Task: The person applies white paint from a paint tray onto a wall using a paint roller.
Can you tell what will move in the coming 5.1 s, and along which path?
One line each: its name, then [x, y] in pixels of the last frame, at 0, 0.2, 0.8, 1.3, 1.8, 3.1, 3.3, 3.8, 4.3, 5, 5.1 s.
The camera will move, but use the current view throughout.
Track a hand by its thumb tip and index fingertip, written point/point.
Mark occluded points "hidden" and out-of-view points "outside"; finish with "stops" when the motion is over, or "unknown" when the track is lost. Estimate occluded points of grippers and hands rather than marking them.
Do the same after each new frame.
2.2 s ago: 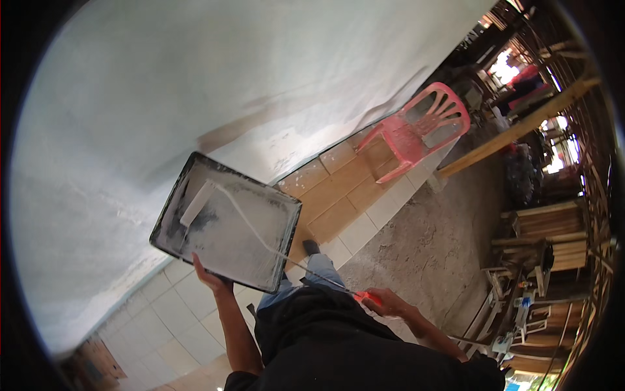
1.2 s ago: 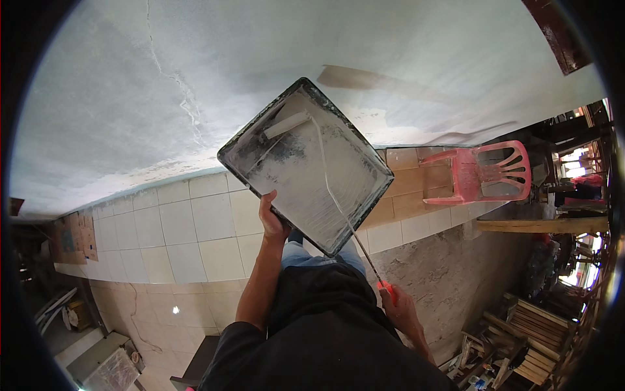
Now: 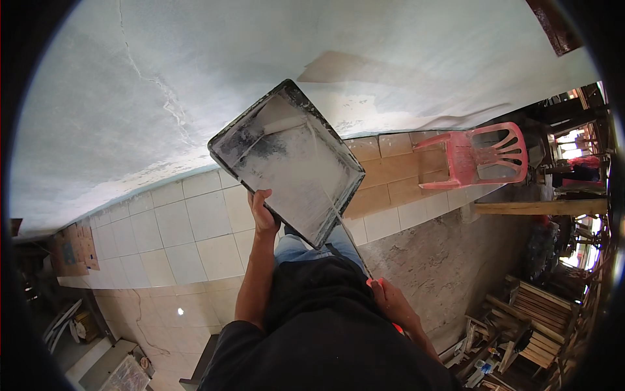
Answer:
black paint tray: [288, 163] [292, 158] [279, 157] [279, 156] [267, 155] [265, 158] [266, 158] [274, 163] [262, 163] [265, 157] [265, 158]
long paint roller with orange handle: [327, 194] [330, 195] [314, 194] [322, 195] [325, 209] [320, 202] [323, 206] [289, 204] [305, 227] [327, 189] [329, 194]
left hand: [266, 193]/[267, 180] [263, 190]/[266, 177] [247, 188]/[255, 176] [251, 190]/[257, 178] [248, 185]/[253, 175] [241, 187]/[249, 175] [228, 186]/[241, 173] [228, 188]/[243, 173] [215, 190]/[226, 174] [241, 192]/[247, 175] [243, 191]/[248, 175]
right hand: [376, 280]/[376, 291] [377, 285]/[374, 289] [377, 289]/[370, 292] [372, 284]/[368, 291] [389, 297]/[389, 308] [391, 283]/[390, 291] [404, 286]/[405, 295] [377, 285]/[385, 286] [395, 292]/[400, 291] [395, 283]/[395, 290] [395, 285]/[394, 294]

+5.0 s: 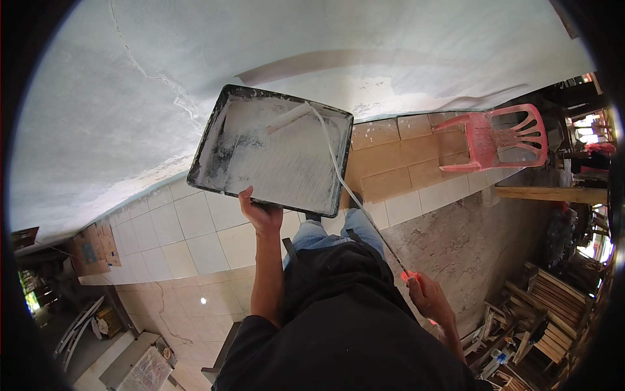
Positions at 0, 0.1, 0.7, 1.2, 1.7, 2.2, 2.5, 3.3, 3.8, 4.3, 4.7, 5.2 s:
black paint tray: [272, 150] [273, 150] [276, 149] [280, 141] [275, 123] [259, 97] [258, 93] [257, 86] [271, 86] [275, 82] [278, 87] [270, 81]
long paint roller with orange handle: [341, 179] [343, 185] [360, 183] [363, 172] [367, 158] [378, 153] [385, 152] [394, 125] [360, 125] [364, 116] [361, 131] [362, 143]
left hand: [249, 188]/[255, 169] [252, 187]/[257, 169] [258, 191]/[261, 171] [272, 193]/[278, 172] [281, 191]/[289, 169] [283, 180]/[284, 148] [293, 174]/[290, 142] [313, 174]/[307, 143] [322, 176]/[319, 145] [327, 180]/[330, 149] [336, 180]/[344, 164] [343, 180]/[344, 155]
right hand: [413, 279]/[412, 285] [413, 281]/[412, 289] [425, 283]/[419, 296] [424, 280]/[418, 292] [426, 278]/[422, 286] [422, 284]/[417, 279] [421, 284]/[418, 276] [409, 272]/[401, 266] [393, 272]/[389, 266] [392, 271]/[387, 265] [388, 279]/[385, 271] [394, 292]/[391, 285]

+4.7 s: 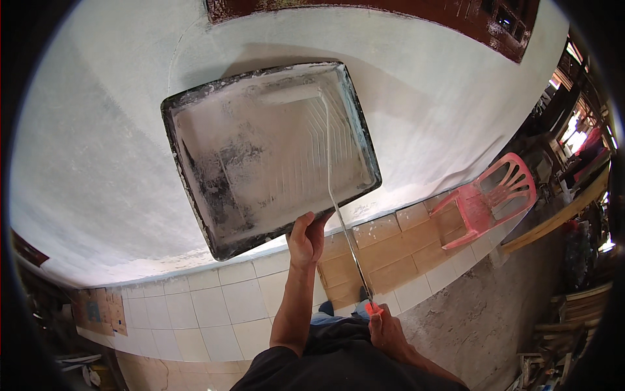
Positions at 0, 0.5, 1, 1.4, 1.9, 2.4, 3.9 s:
black paint tray: [270, 155] [265, 148] [268, 148] [272, 155] [276, 163] [266, 173] [265, 168]
long paint roller with orange handle: [331, 193] [331, 200] [335, 220] [328, 210] [317, 214] [371, 179] [365, 121]
left hand: [308, 216]/[312, 203] [310, 209]/[308, 192] [307, 209]/[304, 189] [304, 214]/[305, 199] [288, 222]/[286, 198] [279, 230]/[275, 208] [295, 217]/[272, 204]
right hand: [372, 314]/[371, 311] [380, 326]/[379, 323] [389, 336]/[390, 334] [385, 332]/[385, 329] [384, 320]/[384, 321] [408, 283]/[403, 288] [388, 202]/[388, 203]

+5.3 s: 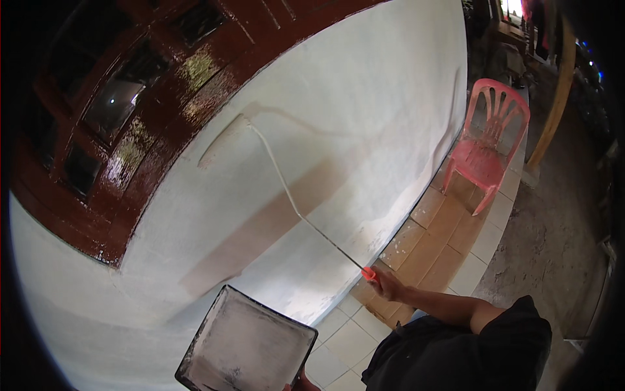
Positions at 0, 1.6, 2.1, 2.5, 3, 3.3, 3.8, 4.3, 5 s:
long paint roller with orange handle: [299, 214] [313, 219] [295, 206] [305, 212] [298, 190] [304, 196] [321, 218] [335, 234] [323, 227]
right hand: [366, 280]/[369, 272] [373, 291]/[374, 285] [360, 285]/[362, 278] [370, 289]/[369, 280] [363, 272]/[366, 266] [367, 273]/[370, 266] [379, 287]/[379, 279] [387, 298]/[388, 290] [382, 300]/[382, 292]

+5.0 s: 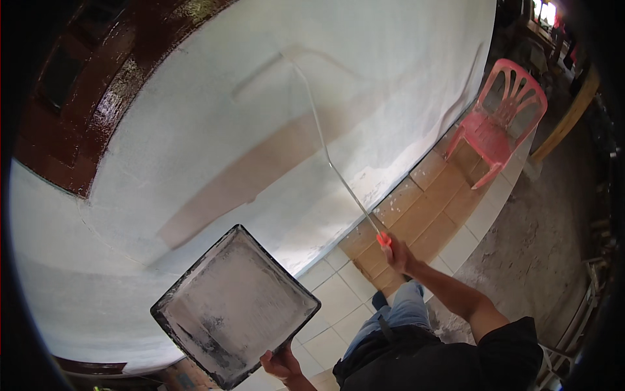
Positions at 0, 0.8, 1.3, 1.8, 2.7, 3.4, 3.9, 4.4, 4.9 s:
long paint roller with orange handle: [329, 161] [323, 158] [316, 147] [304, 135] [292, 129] [323, 182] [320, 188] [323, 198] [313, 189]
left hand: [268, 354]/[256, 332] [264, 357]/[250, 332] [265, 354]/[254, 330] [266, 353]/[254, 329] [264, 352]/[253, 328] [262, 354]/[250, 330] [261, 356]/[250, 333] stops
right hand: [382, 247]/[382, 240] [375, 250]/[374, 244] [373, 246]/[374, 238] [366, 242]/[369, 235] [358, 237]/[360, 234] [371, 263]/[372, 257] [371, 268]/[372, 260] [372, 276]/[374, 267] [366, 272]/[368, 264]

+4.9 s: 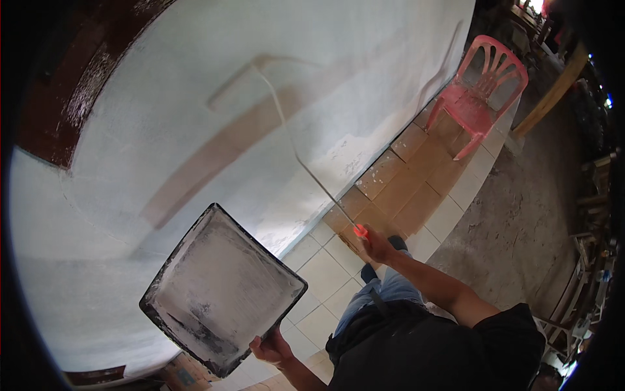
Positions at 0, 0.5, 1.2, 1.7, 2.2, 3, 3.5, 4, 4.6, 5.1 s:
long paint roller with orange handle: [297, 157] [285, 149] [288, 157] [321, 175] [334, 163] [333, 147] [331, 152] [330, 165] [324, 167] [325, 167]
right hand: [358, 238]/[359, 230] [355, 233]/[357, 226] [356, 242]/[358, 234] [377, 250]/[378, 246] [378, 237]/[375, 235] [384, 216]/[383, 228] [384, 219]/[381, 228] [379, 227]/[375, 232] stops

